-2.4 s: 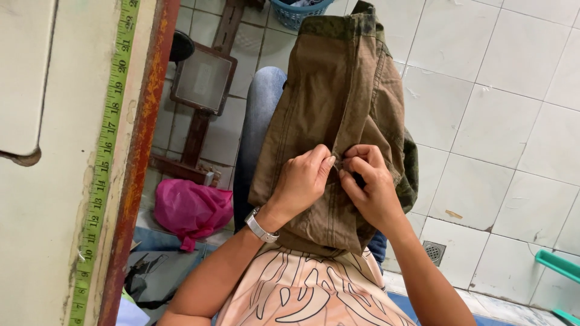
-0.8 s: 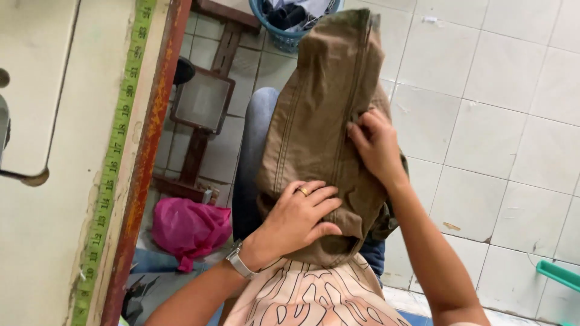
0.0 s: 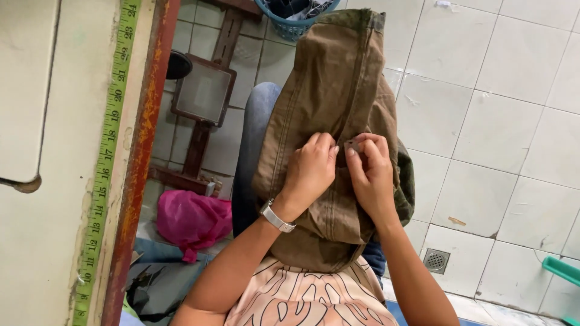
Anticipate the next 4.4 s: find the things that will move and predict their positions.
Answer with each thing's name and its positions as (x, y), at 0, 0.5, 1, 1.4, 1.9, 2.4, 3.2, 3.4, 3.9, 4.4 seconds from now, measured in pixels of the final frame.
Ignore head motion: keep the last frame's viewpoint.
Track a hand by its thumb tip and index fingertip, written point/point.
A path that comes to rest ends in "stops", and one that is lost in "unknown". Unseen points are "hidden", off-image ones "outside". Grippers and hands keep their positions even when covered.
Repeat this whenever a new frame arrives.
small razor blade: (351, 146) (345, 149) (342, 151) (339, 152) (337, 155) (337, 156) (339, 163) (337, 164) stops
left hand: (337, 149)/(332, 151) (334, 148)/(330, 150) (331, 148)/(328, 151) (330, 148)/(327, 152) (327, 146)/(325, 151) (325, 146)/(323, 153) (329, 162)/(323, 167) (326, 159)/(322, 169) stops
right hand: (350, 149)/(355, 157) (343, 156)/(346, 155) (341, 157)/(344, 158) (337, 158)/(342, 159) (333, 162)/(340, 163) (337, 160)/(344, 167) (339, 167)/(345, 172) (337, 169)/(343, 174) stops

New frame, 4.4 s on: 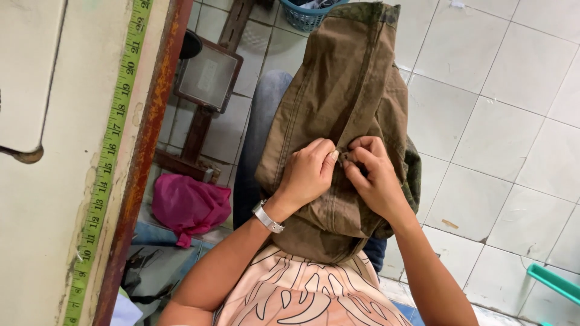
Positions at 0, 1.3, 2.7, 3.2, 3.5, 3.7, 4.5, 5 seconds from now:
small razor blade: (345, 158) (357, 161) (343, 167) (341, 167) (341, 164) (340, 166) (339, 167) (360, 164)
left hand: (336, 152)/(331, 160) (339, 162)/(329, 170) (333, 162)/(327, 170) (331, 162)/(326, 170) (330, 159)/(326, 169) (330, 159)/(325, 169) (327, 157)/(322, 170) (341, 153)/(330, 144)
right hand: (346, 162)/(353, 169) (359, 163)/(357, 171) (343, 170)/(350, 179) (341, 169)/(348, 180) (342, 169)/(348, 177) (338, 170)/(348, 180) (340, 174)/(346, 177) (360, 165)/(359, 180)

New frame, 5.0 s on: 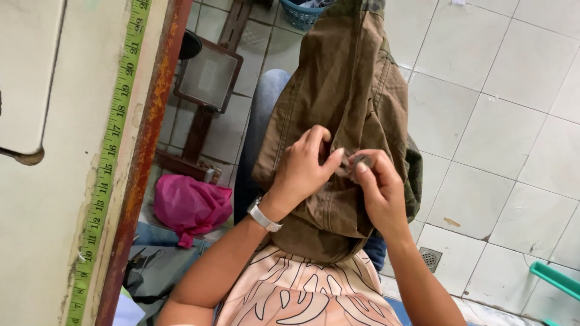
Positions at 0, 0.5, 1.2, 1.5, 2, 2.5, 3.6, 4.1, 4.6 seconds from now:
small razor blade: (360, 163) (353, 147) (357, 160) (367, 172) hidden hidden (399, 159) (384, 151) (365, 155)
left hand: (340, 152)/(329, 143) (323, 140)/(329, 143) (337, 154)/(336, 154) (327, 149)/(327, 151) (325, 156)/(320, 158) (324, 152)/(325, 160) (348, 162)/(344, 162) (333, 148)/(337, 149) (333, 147)/(331, 145)
right hand: (360, 164)/(359, 179) (351, 143)/(354, 160) (355, 158)/(354, 170) (370, 167)/(390, 140) (339, 159)/(337, 161) (348, 155)/(341, 158) (394, 161)/(423, 138) (383, 151)/(383, 152) (367, 150)/(359, 154)

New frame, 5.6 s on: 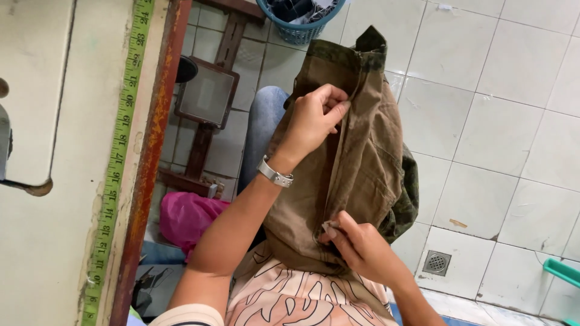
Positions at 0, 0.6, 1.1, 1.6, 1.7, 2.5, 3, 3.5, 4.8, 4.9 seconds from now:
brown camouflage garment: (346, 158) (335, 152) (344, 154) (340, 159) (334, 158) (335, 156) (332, 159) (331, 158) (336, 155) (336, 154)
small razor blade: (330, 229) (354, 114) (353, 180) (356, 168) (358, 166) (356, 179) (363, 167) (359, 181) (355, 180) (354, 179)
left hand: (349, 104)/(346, 102) (338, 101)/(333, 100) (341, 159)/(332, 157) (335, 188)/(331, 190) (326, 183)/(324, 183) (328, 160)/(328, 162) (328, 185)/(327, 183) (339, 179)/(328, 186) (335, 179)/(332, 189) (334, 179)/(333, 189)
right hand: (331, 233)/(335, 238) (354, 114)/(357, 123) (351, 179)/(354, 191) (356, 168)/(360, 170) (356, 165)/(359, 172) (355, 181)/(354, 189) (362, 168)/(359, 180) (361, 185)/(359, 194) stops

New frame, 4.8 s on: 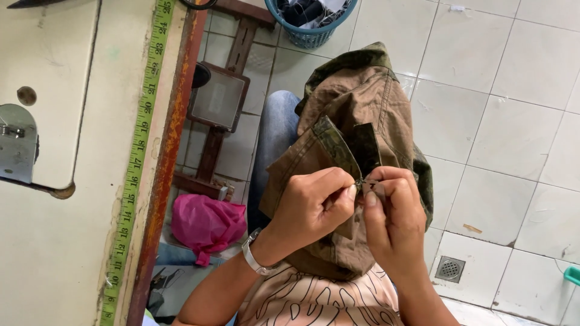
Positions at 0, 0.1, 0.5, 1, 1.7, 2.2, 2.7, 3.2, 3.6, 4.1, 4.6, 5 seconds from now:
small razor blade: (369, 188) (368, 187) (363, 190) (372, 192) (365, 192) (357, 194) (357, 194) (370, 188) (365, 168) (361, 163) (349, 188) (353, 189)
left hand: (349, 188)/(345, 198) (347, 188)/(347, 198) (347, 190)/(341, 199) (349, 189)/(345, 188) (342, 185)/(336, 199) (338, 188)/(337, 198) (335, 187)/(332, 198) (342, 195)/(338, 198) (332, 190)/(333, 192) (330, 180)/(327, 192) (335, 185)/(325, 195) (338, 191)/(328, 202)
right hand: (375, 194)/(376, 201) (372, 194)/(374, 201) (365, 195)/(365, 200) (374, 197)/(375, 211) (366, 196)/(367, 206) (361, 197)/(363, 209) (356, 199)/(357, 208) (368, 190)/(365, 200) (364, 169)/(358, 183) (361, 162)/(355, 175) (353, 193)/(357, 203) (354, 191)/(363, 207)

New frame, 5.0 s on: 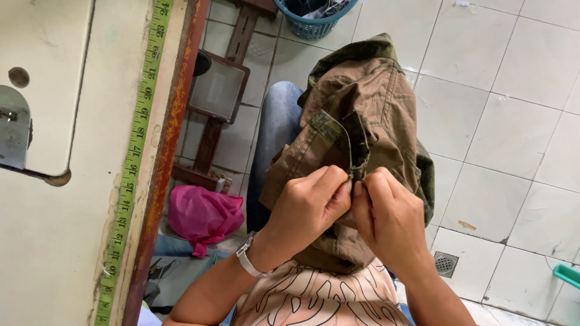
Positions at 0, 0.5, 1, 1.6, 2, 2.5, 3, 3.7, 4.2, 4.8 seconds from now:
small razor blade: (361, 182) (367, 184) (374, 186) (377, 179) (366, 170) (360, 185) (402, 158) hidden hidden hidden
left hand: (346, 183)/(336, 195) (343, 186)/(341, 196) (337, 173)/(330, 179) (340, 189)/(335, 188) (335, 176)/(331, 178) (339, 179)/(335, 184) (342, 157)/(336, 162) (347, 169)/(343, 174) (343, 169)/(344, 176) (342, 167)/(341, 174)
right hand: (362, 184)/(370, 201) (362, 199)/(370, 212) (372, 187)/(374, 197) (378, 178)/(376, 193) (366, 169)/(363, 187) (365, 190)/(364, 195) (407, 157)/(400, 168) (362, 178)/(362, 188) (355, 187)/(360, 197) (363, 181)/(362, 190)

